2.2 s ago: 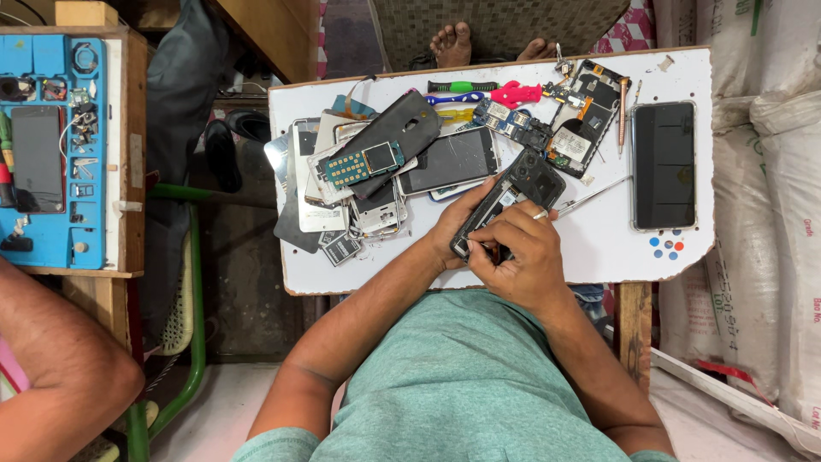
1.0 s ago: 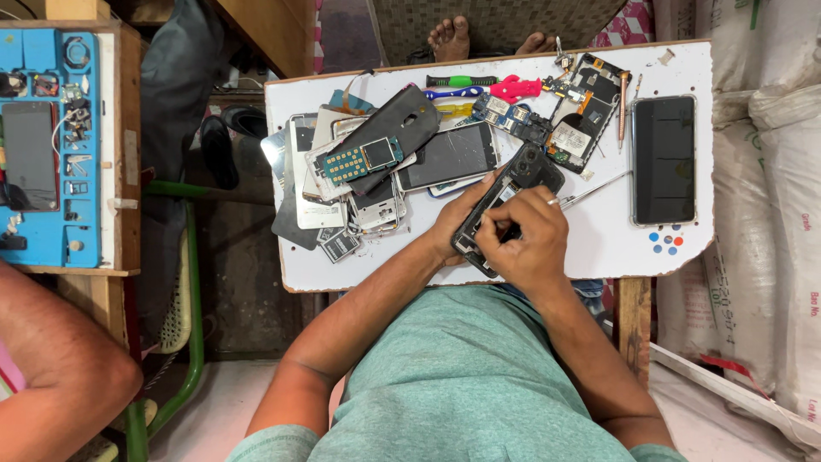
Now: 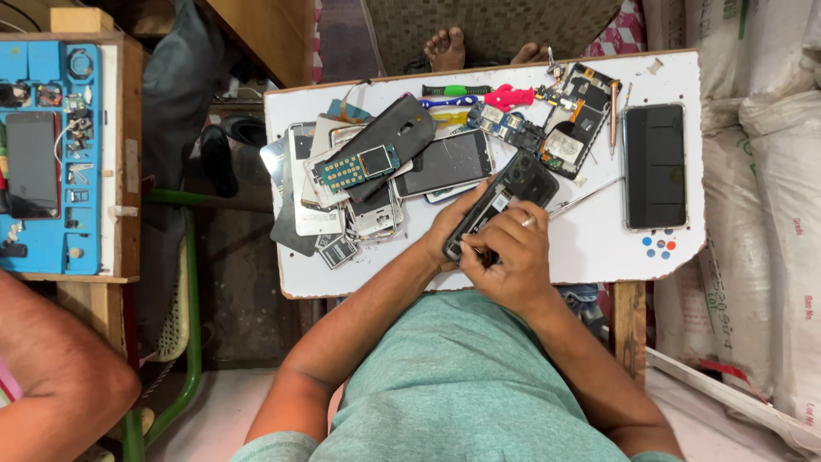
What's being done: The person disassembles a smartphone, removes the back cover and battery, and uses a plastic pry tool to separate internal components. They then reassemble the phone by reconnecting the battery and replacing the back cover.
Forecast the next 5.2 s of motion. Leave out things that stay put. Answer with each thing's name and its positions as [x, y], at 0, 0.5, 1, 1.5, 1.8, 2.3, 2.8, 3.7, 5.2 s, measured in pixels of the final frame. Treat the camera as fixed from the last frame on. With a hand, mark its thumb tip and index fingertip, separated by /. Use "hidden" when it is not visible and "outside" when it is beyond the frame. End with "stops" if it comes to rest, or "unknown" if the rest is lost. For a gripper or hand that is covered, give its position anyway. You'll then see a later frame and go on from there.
opened black smartphone with orange flex cable: [502, 209] [501, 222] [498, 231] [500, 232] [502, 238] [502, 238] [499, 237] stops
small thin pry blade: [460, 241] [489, 216] [518, 191] [521, 190] [534, 181] [532, 183] [526, 185] [521, 194] [527, 179]
left hand: [483, 181]/[514, 193] [485, 187]/[516, 185] [485, 194]/[519, 187] [486, 197]/[519, 187] [487, 201]/[523, 195] [490, 199]/[525, 194] [488, 196]/[521, 189] stops
right hand: [467, 244]/[476, 244] [490, 221]/[499, 227] [526, 190]/[530, 193] [527, 193]/[533, 196] [540, 182]/[547, 182] [536, 185]/[543, 186] [528, 192]/[536, 192] [525, 200]/[534, 198] [529, 187]/[535, 180]

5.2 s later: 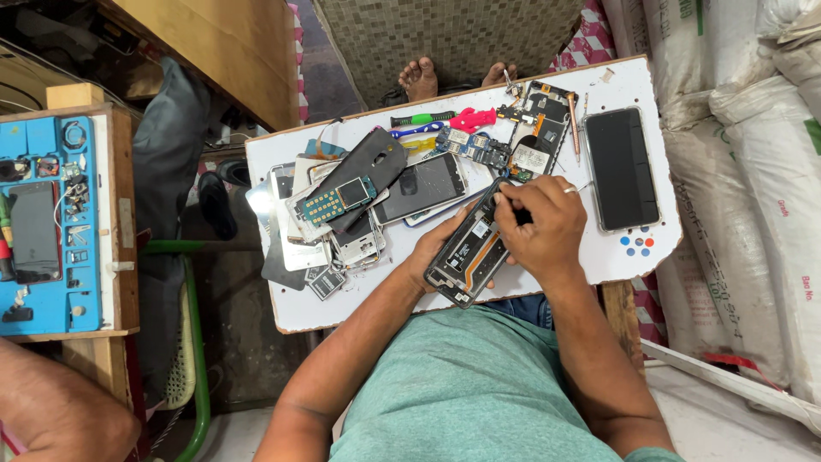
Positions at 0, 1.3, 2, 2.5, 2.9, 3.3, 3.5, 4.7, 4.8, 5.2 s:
opened black smartphone with orange flex cable: [477, 244] [478, 229] [479, 232] [475, 225] [478, 231] [479, 223] [478, 235] stops
small thin pry blade: [496, 190] hidden hidden hidden [449, 234] [435, 255] [438, 250] [466, 213] [468, 210] [473, 206]
left hand: [459, 207]/[497, 199] [456, 202]/[490, 199] [457, 201]/[487, 193] [455, 198]/[484, 198] [455, 202]/[485, 204] [456, 198]/[487, 204] [457, 205]/[491, 209] [450, 200]/[482, 214] [450, 199]/[483, 212] [457, 201]/[495, 214]
right hand: [499, 198]/[504, 191] [444, 254]/[453, 255] [446, 250]/[453, 252] [440, 259]/[447, 258] [449, 243]/[457, 246] [445, 249]/[456, 253] [474, 208]/[482, 216] [471, 222]/[470, 213] [477, 219]/[474, 210] [481, 214]/[481, 202]

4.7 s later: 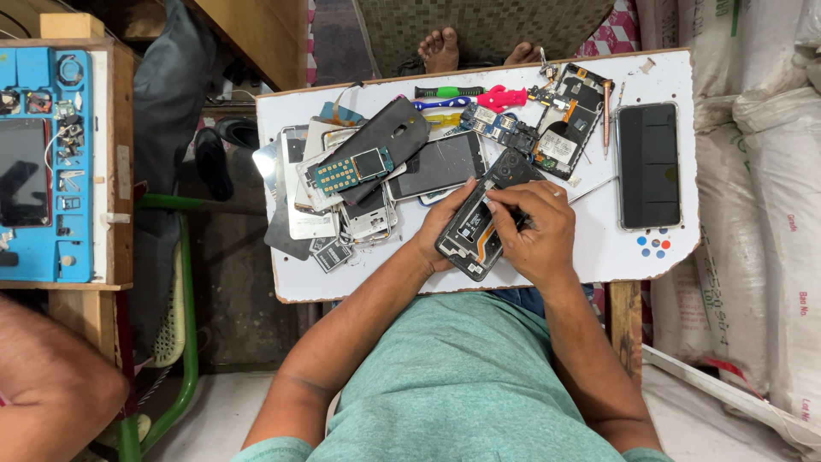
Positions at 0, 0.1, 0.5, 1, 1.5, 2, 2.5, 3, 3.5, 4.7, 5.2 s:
small thin pry blade: [488, 194] [489, 191] [495, 187] [494, 191] [491, 198] [461, 228] [475, 212] [489, 195] [485, 194] hidden [530, 193]
left hand: [469, 178]/[500, 196] [468, 178]/[502, 195] [476, 181]/[514, 198] [476, 184]/[511, 199] [478, 183]/[508, 200] [475, 179]/[505, 201] [475, 185]/[508, 204] [468, 178]/[501, 193] [467, 177]/[498, 193] [474, 182]/[506, 198] [456, 170]/[512, 183]
right hand: [492, 203]/[492, 194] [498, 201]/[497, 191] [503, 196]/[505, 183] [501, 193]/[501, 186] [492, 202]/[496, 202] [467, 227]/[473, 227] [488, 202]/[495, 207] [493, 199]/[499, 194] [491, 199]/[496, 192] [482, 208]/[489, 213] [540, 192]/[552, 190]

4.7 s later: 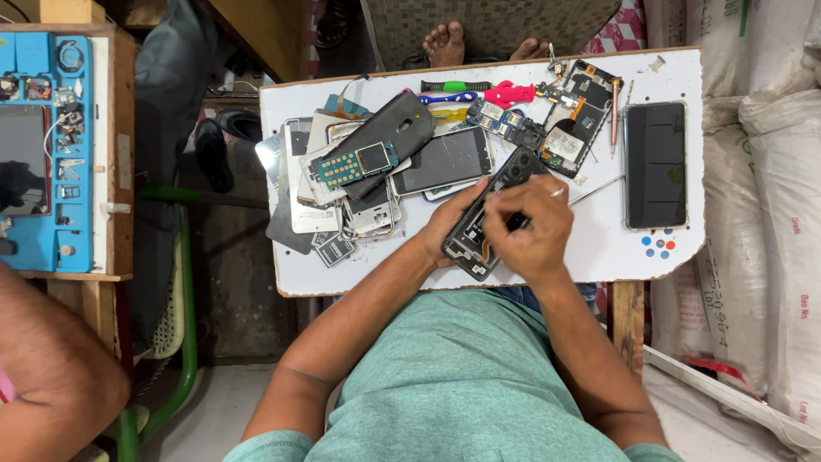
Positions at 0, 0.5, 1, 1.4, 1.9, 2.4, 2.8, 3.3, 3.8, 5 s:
opened black smartphone with orange flex cable: [494, 214] [491, 203] [488, 203] [489, 207] [469, 208] [472, 218] [471, 220] [468, 213] [470, 196] [415, 149]
blue and pink toothbrush: [480, 95] [480, 95] [480, 95] [480, 95] [480, 95] [486, 100] [507, 97] [607, 172] [486, 180] [458, 242]
small thin pry blade: hidden [534, 189] [546, 198] [549, 203] [518, 199] [522, 217] stops
left hand: [479, 178]/[511, 195] [462, 166]/[518, 180] [460, 163]/[519, 173] [462, 176]/[514, 173] [445, 194]/[461, 133] [436, 169]/[487, 139] [434, 169]/[488, 142] [428, 167]/[477, 134] [424, 158]/[464, 124] [345, 135]/[379, 82]
right hand: [488, 205]/[495, 210] [548, 190]/[560, 188] [562, 195]/[571, 196] [567, 201]/[575, 199] [525, 195]/[519, 183] [516, 104]/[503, 86] [540, 109]/[524, 93] [618, 198]/[607, 175] [498, 202]/[491, 160] [478, 260]/[455, 226]

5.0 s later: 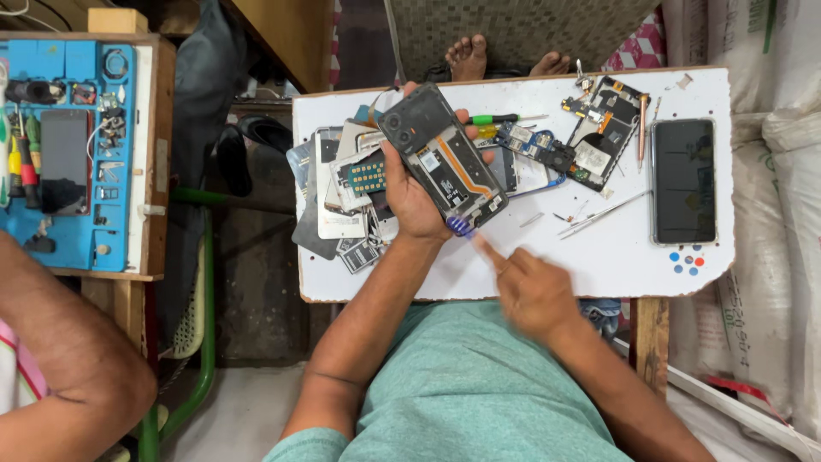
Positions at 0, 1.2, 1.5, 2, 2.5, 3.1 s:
opened black smartphone with orange flex cable: [443, 157] [498, 202] [478, 188] [506, 204] [474, 171] [492, 197]
blue and pink toothbrush: [485, 248] [511, 184] [531, 189] [551, 167] [607, 231] [530, 220]
left hand: [376, 143]/[410, 92] [503, 201]/[498, 126] [483, 187]/[469, 108] [514, 203]/[506, 126] [487, 179]/[455, 94] [501, 204]/[463, 132]
right hand: [500, 267]/[479, 232] [532, 209]/[518, 167] [547, 223]/[532, 182] [567, 205]/[561, 165] [599, 244]/[613, 208] [536, 254]/[534, 219]

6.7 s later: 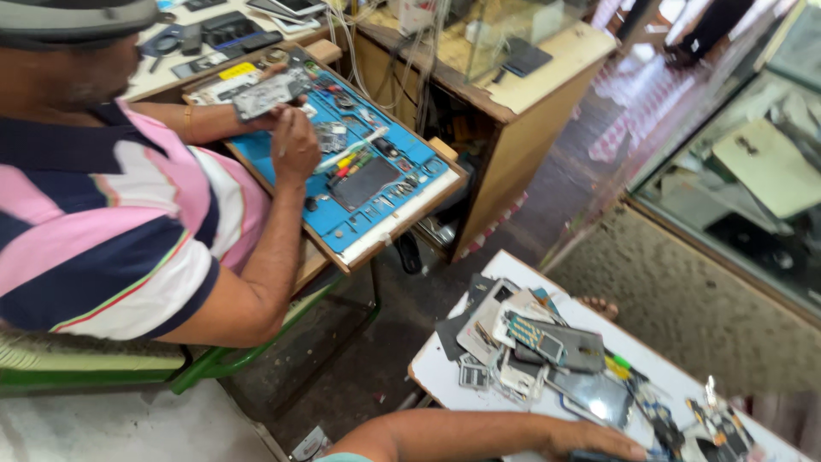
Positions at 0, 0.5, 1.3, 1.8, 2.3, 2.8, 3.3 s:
opened black smartphone with orange flex cable: [597, 456] [607, 450] outside outside [634, 447] [627, 426] [650, 417]
blue and pink toothbrush: hidden outside [739, 412] [709, 371] [684, 360] stops
left hand: [639, 447]/outside [624, 416]/[648, 457] [636, 444]/outside [659, 453]/outside [643, 412]/[673, 433] [626, 391]/[649, 376] [641, 386]/[662, 368]
right hand: [681, 420]/[685, 413] outside/[710, 460] [758, 431]/[748, 404] [710, 381]/[706, 366] [716, 403]/[717, 387] outside outside

